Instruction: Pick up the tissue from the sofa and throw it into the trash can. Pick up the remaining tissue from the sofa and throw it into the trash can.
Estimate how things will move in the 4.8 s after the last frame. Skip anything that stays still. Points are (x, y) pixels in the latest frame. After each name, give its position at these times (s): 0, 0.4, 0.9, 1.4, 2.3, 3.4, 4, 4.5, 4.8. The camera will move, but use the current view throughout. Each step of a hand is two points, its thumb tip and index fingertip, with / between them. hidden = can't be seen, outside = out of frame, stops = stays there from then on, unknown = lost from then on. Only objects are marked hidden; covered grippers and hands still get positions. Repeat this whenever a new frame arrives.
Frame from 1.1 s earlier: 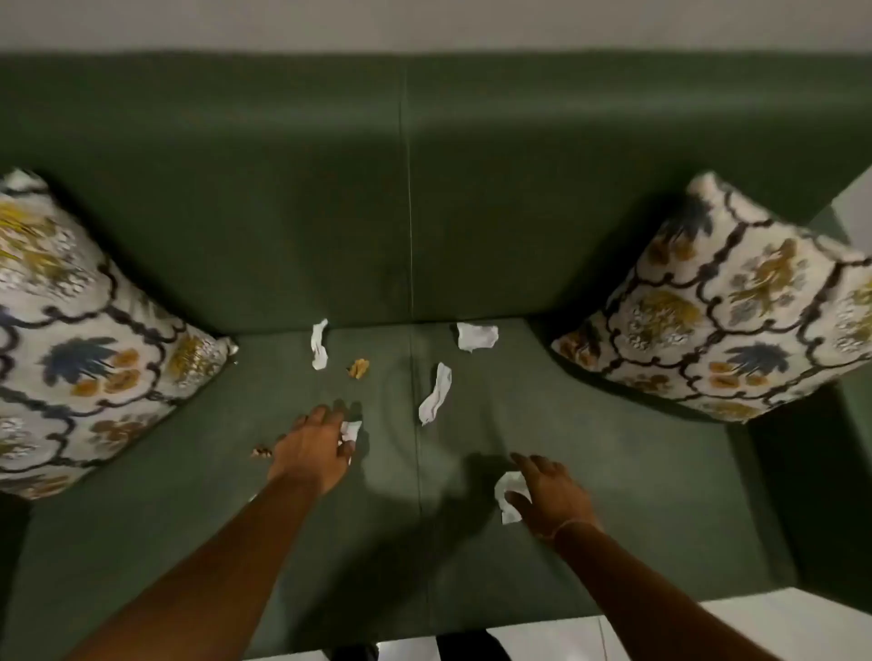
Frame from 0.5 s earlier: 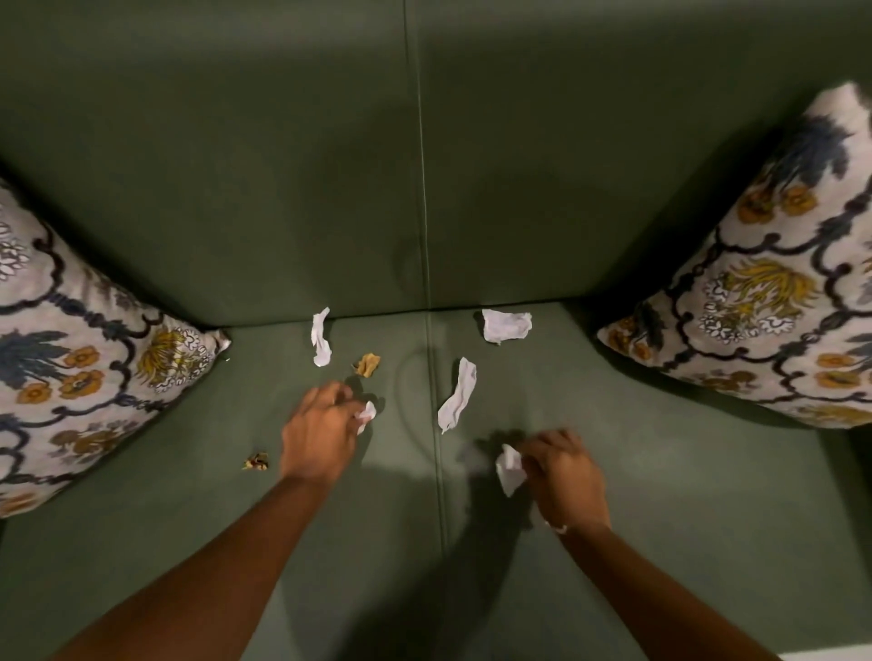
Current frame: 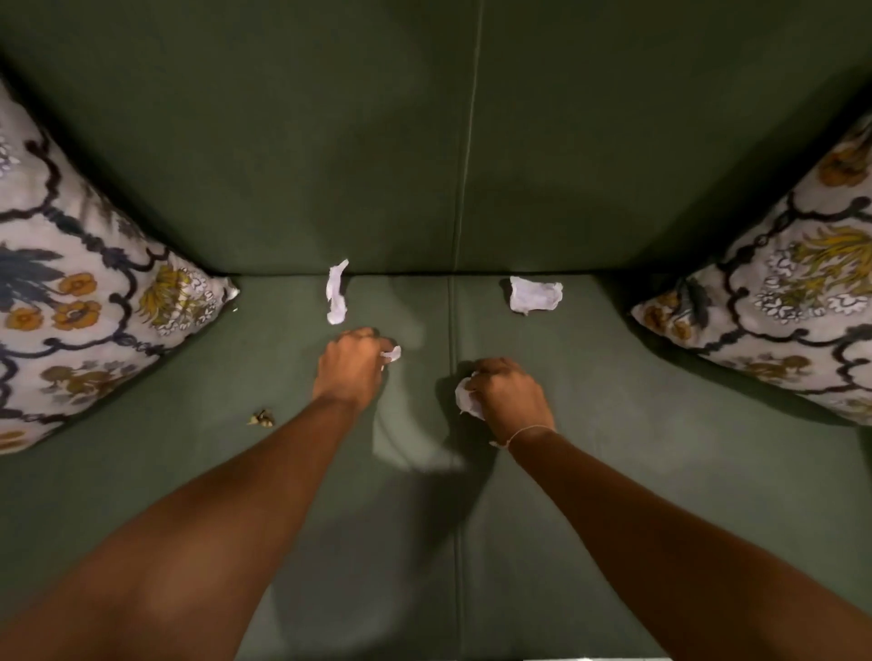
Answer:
small crumpled white tissue: (391, 354) (225, 485) outside outside hidden hidden hidden hidden hidden
wide crumpled white tissue: (469, 397) (332, 486) outside outside hidden hidden hidden hidden hidden
long white tissue strip: (463, 377) (463, 377) (463, 377) (463, 377) (463, 377) (350, 416) (275, 488) (183, 619) (195, 604)
twisted white tissue strip: (335, 292) (335, 292) (335, 292) (335, 292) (335, 292) (327, 281) (231, 448) outside outside
rectangular white tissue: (534, 294) (534, 294) (534, 294) (534, 294) (534, 294) (312, 311) (243, 468) outside outside
left hand: (375, 361)/(393, 356) (224, 494)/(219, 480) outside outside (219, 525)/(210, 496) (264, 427)/(267, 426) (117, 563)/(124, 556) outside outside
right hand: (477, 411)/(467, 395) (335, 483)/(346, 456) outside outside (458, 361)/(458, 336) (350, 349)/(310, 318) (233, 480)/(233, 471) outside outside

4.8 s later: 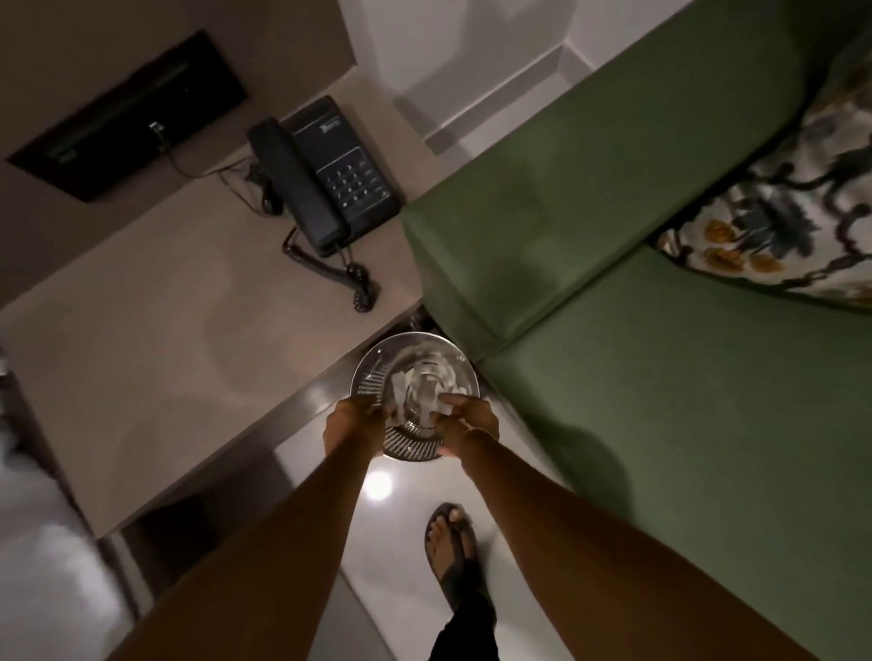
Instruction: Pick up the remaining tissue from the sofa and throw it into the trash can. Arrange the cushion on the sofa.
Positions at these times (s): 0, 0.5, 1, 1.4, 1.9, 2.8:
long white tissue strip: (396, 395) (472, 400) hidden hidden hidden hidden
floral patterned cushion: (804, 211) (804, 211) (761, 198) (776, 201) outside outside
left hand: (389, 406)/(381, 406) (471, 417)/(463, 402) outside outside outside outside
right hand: (423, 418)/(432, 403) (585, 453)/(580, 430) outside outside outside outside

